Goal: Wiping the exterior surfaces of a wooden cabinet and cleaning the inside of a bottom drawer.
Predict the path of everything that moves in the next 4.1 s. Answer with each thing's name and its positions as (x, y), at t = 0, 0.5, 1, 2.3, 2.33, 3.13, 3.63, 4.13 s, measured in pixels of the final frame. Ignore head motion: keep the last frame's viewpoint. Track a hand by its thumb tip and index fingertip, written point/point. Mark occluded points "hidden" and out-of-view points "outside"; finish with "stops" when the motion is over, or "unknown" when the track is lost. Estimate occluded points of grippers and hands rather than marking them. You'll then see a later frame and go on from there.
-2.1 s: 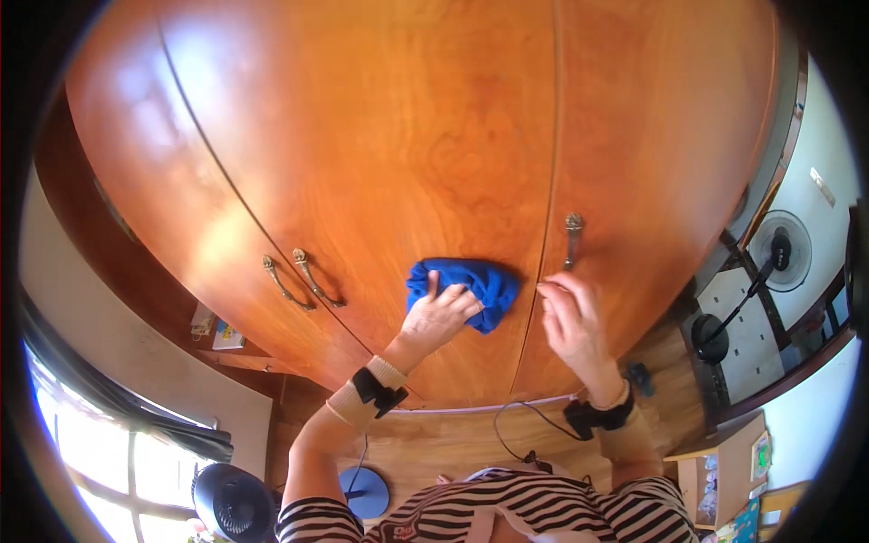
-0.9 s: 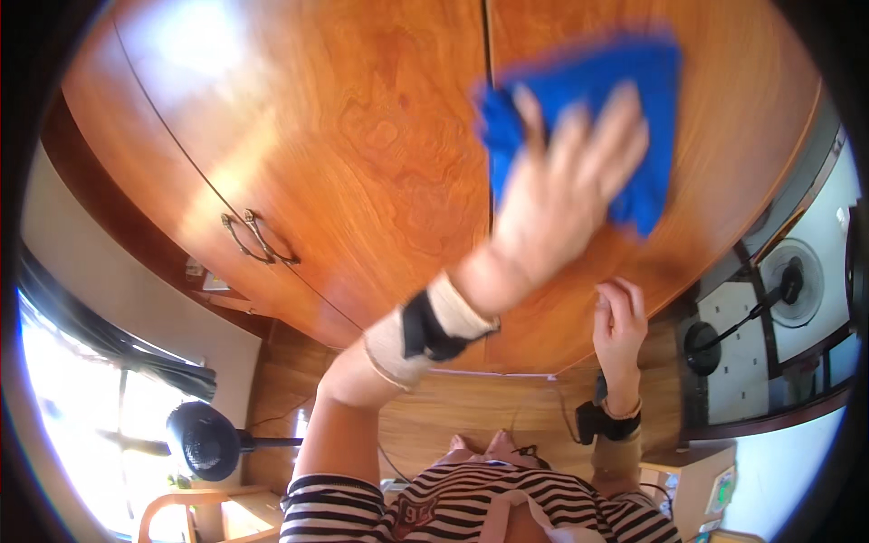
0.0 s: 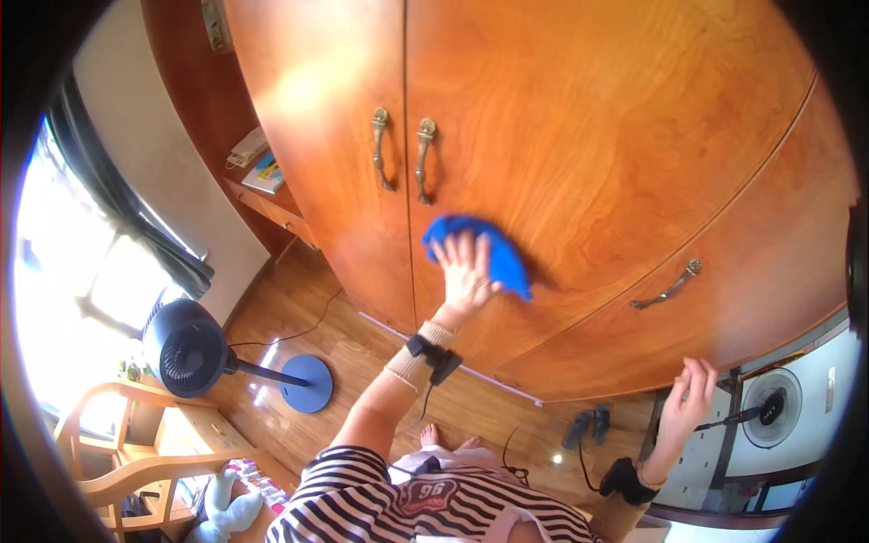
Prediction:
blue cleaning cloth: (478, 251) (444, 215) (488, 239) (733, 323) (716, 337) hidden hidden outside
left hand: (507, 277)/(483, 235) (472, 231)/(429, 196) (527, 261)/(482, 221) (720, 356)/(752, 335) (702, 361)/(731, 346) (488, 513)/(479, 511) (488, 535)/(480, 536) outside
right hand: (690, 372)/(690, 360) (658, 324)/(653, 311) (626, 325)/(622, 313) (728, 405)/(733, 399) (727, 407)/(732, 400) (575, 499)/(579, 497) (571, 511)/(570, 506) (570, 533)/(560, 532)

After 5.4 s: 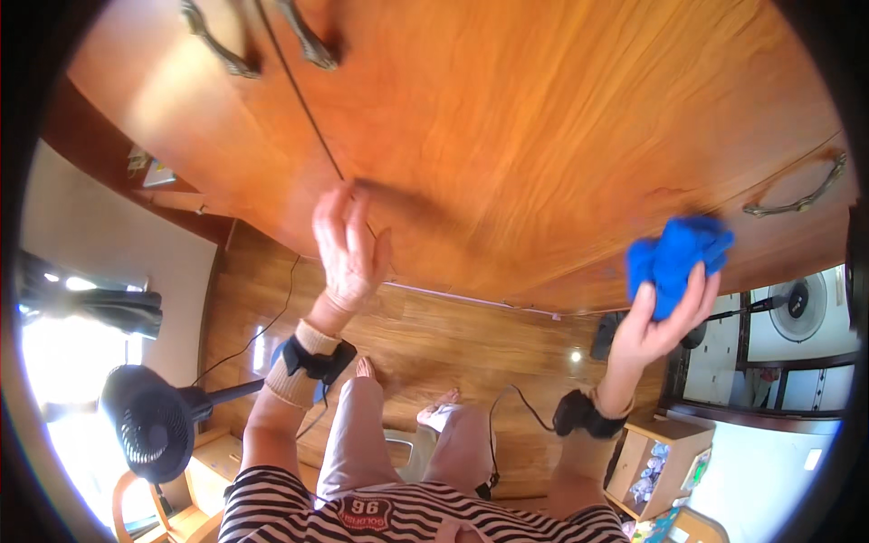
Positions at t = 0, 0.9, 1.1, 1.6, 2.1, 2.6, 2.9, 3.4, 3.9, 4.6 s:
blue cleaning cloth: (676, 261) (615, 192) (441, 191) (372, 87) (375, 169) (348, 164) (222, 61) (189, 68) (161, 38) (157, 39)
left hand: (378, 229)/(367, 193) (398, 185)/(394, 151) (307, 150)/(265, 122) (295, 138)/(252, 105) (303, 141)/(261, 104) (309, 139)/(271, 101) (300, 144)/(260, 107) (247, 71)/(190, 47) (230, 53)/(179, 29) (204, 34)/(160, 16)
right hand: (641, 275)/(683, 254) (587, 189)/(625, 181) (438, 203)/(437, 179) (356, 122)/(322, 97) (382, 187)/(345, 173) (350, 183)/(322, 170) (251, 75)/(193, 74) (228, 83)/(196, 52) unknown

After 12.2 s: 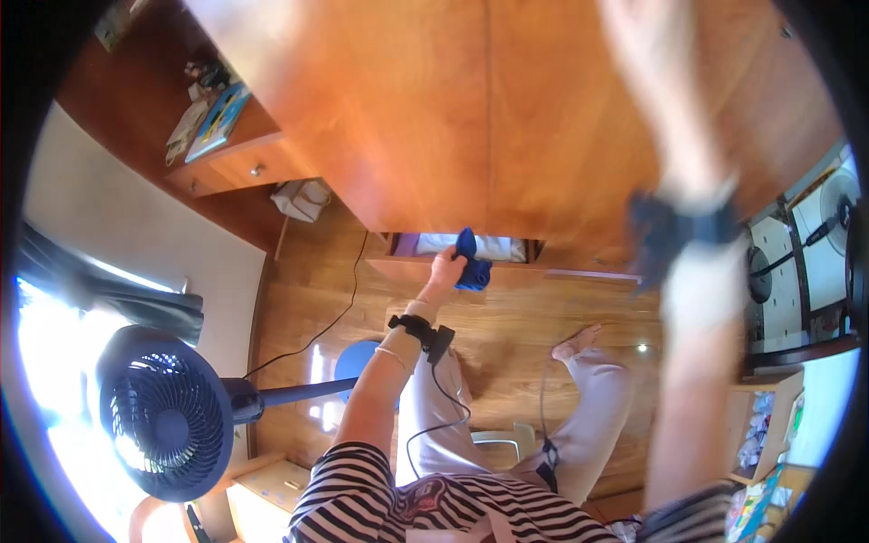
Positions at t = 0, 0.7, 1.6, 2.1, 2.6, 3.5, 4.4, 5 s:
blue cleaning cloth: (470, 263) (562, 313) (582, 317) (580, 296) (668, 302) (531, 288) (538, 289) (651, 303)
wooden drawer with metal handle: (455, 259) (435, 260) (453, 247) stops
left hand: (450, 257)/(451, 251) (496, 280)/(486, 281) (529, 290)/(526, 260) (535, 308)/(540, 296) (534, 307)/(540, 293) (526, 321)/(531, 304) (535, 322)/(530, 314) (532, 325)/(535, 313)

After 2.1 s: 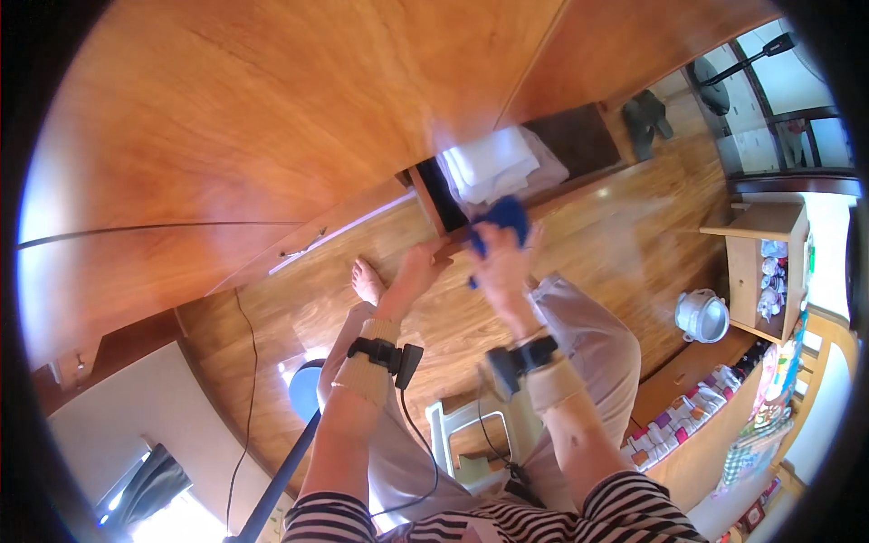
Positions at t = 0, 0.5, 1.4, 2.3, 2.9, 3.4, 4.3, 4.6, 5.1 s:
blue cleaning cloth: (500, 228) (633, 174) (421, 251) (435, 240) (614, 191) (604, 205) (582, 237) (592, 213) (592, 194)
wooden drawer with folded linens: (523, 174) (521, 172) (493, 187) (509, 184) (504, 189) (500, 192) (502, 189) (517, 185) (528, 182)
left hand: (445, 262)/(446, 240) (440, 269)/(440, 244) (439, 291)/(437, 260) (455, 278)/(444, 268) (452, 288)/(449, 270) (456, 289)/(456, 273) (464, 263)/(466, 256) (492, 251)/(491, 248) (504, 257)/(488, 256)
right hand: (470, 246)/(482, 227) (626, 166)/(633, 157) (416, 246)/(412, 227) (446, 257)/(440, 246) (623, 196)/(616, 188) (585, 196)/(587, 193) (546, 214)/(549, 214) (547, 212)/(548, 210) (567, 197)/(563, 188)

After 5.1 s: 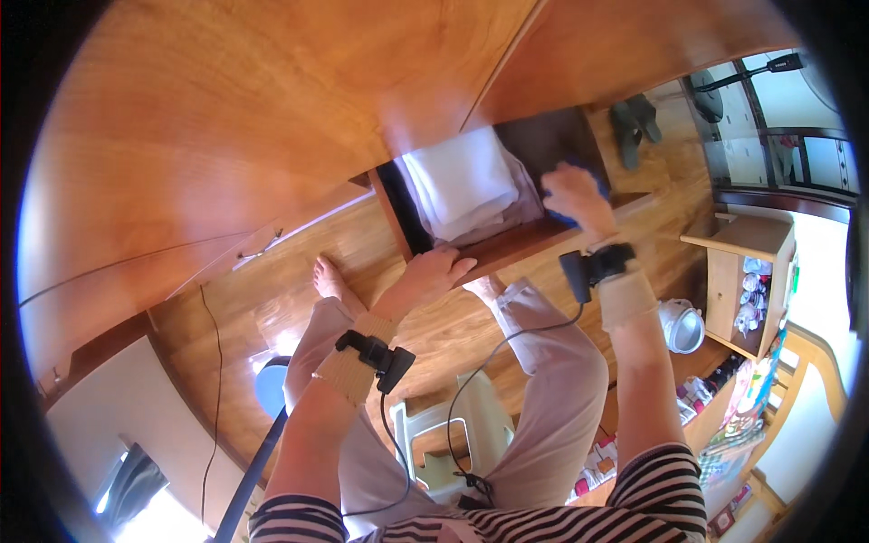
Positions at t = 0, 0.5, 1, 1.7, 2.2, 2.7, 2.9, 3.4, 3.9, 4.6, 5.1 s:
blue cleaning cloth: (570, 201) (468, 247) (478, 249) (638, 196) (593, 209) (562, 219) (596, 205) (519, 236) (572, 217) (514, 238) (394, 296)
wooden drawer with folded linens: (496, 193) (490, 200) (492, 201) (488, 206) (495, 208) (486, 205) (493, 202) (492, 206) (496, 203) (489, 212) (485, 218)
left hand: (469, 267)/(453, 263) (462, 298)/(439, 261) (457, 302)/(438, 263) (454, 314)/(434, 265) (461, 310)/(443, 263) (450, 303)/(435, 265) (454, 303)/(440, 267) (451, 305)/(442, 270) (454, 305)/(444, 269) (412, 305)/(394, 291) (439, 342)/(440, 330)
right hand: (543, 203)/(539, 193) (461, 266)/(455, 251) (489, 256)/(488, 245) (608, 205)/(610, 203) (589, 219)/(589, 203) (563, 213)/(587, 206) (596, 195)/(621, 199) (529, 238)/(554, 234) (567, 221)/(586, 213) (527, 241)/(540, 233) (403, 308)/(417, 302)

